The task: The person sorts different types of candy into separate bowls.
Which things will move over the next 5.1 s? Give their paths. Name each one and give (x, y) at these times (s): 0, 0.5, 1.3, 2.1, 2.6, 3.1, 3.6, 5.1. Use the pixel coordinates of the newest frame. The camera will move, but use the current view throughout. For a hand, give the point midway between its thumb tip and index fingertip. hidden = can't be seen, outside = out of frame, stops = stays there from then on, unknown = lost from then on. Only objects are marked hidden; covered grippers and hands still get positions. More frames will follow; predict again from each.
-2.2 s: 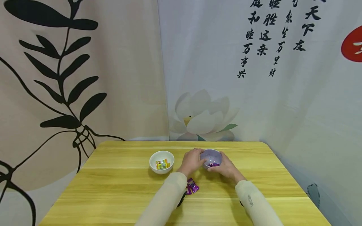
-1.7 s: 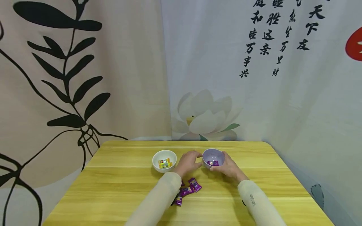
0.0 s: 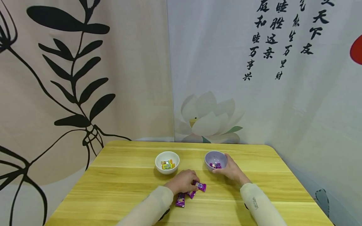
purple wrapped candy: (200, 186) (200, 185) (203, 165) (215, 155) (214, 163) stops
left hand: (196, 186) (195, 185) (199, 166) (210, 156) (207, 156) (198, 166) (184, 181) (180, 194)

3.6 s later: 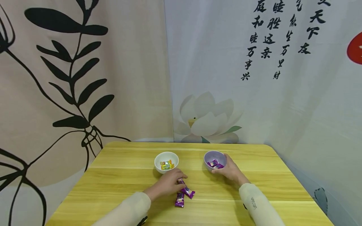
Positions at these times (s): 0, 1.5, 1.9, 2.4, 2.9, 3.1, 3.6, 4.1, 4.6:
purple wrapped candy: (180, 200) (182, 194) (191, 180) (201, 167) (209, 155) (211, 154) (216, 162) stops
left hand: (183, 181) (179, 194) (187, 181) (198, 168) (206, 157) (208, 155) (207, 153) (202, 157) (195, 175)

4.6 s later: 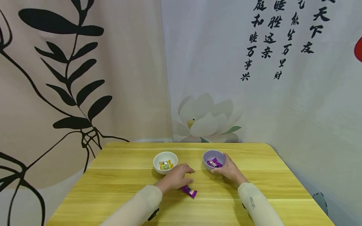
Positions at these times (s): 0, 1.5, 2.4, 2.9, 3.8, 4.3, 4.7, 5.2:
purple wrapped candy: (191, 192) (192, 192) (189, 187) (190, 181) (206, 158) (212, 162) (212, 162) hidden
left hand: (191, 176) (187, 193) (185, 188) (187, 182) (205, 158) (207, 156) (198, 159) (186, 170)

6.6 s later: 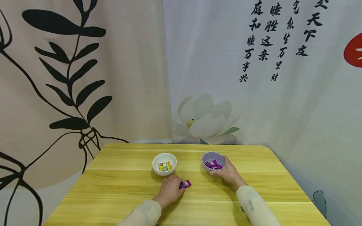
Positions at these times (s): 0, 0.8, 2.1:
purple wrapped candy: (185, 185) (192, 175) (205, 158)
left hand: (180, 187) (188, 177) (202, 159)

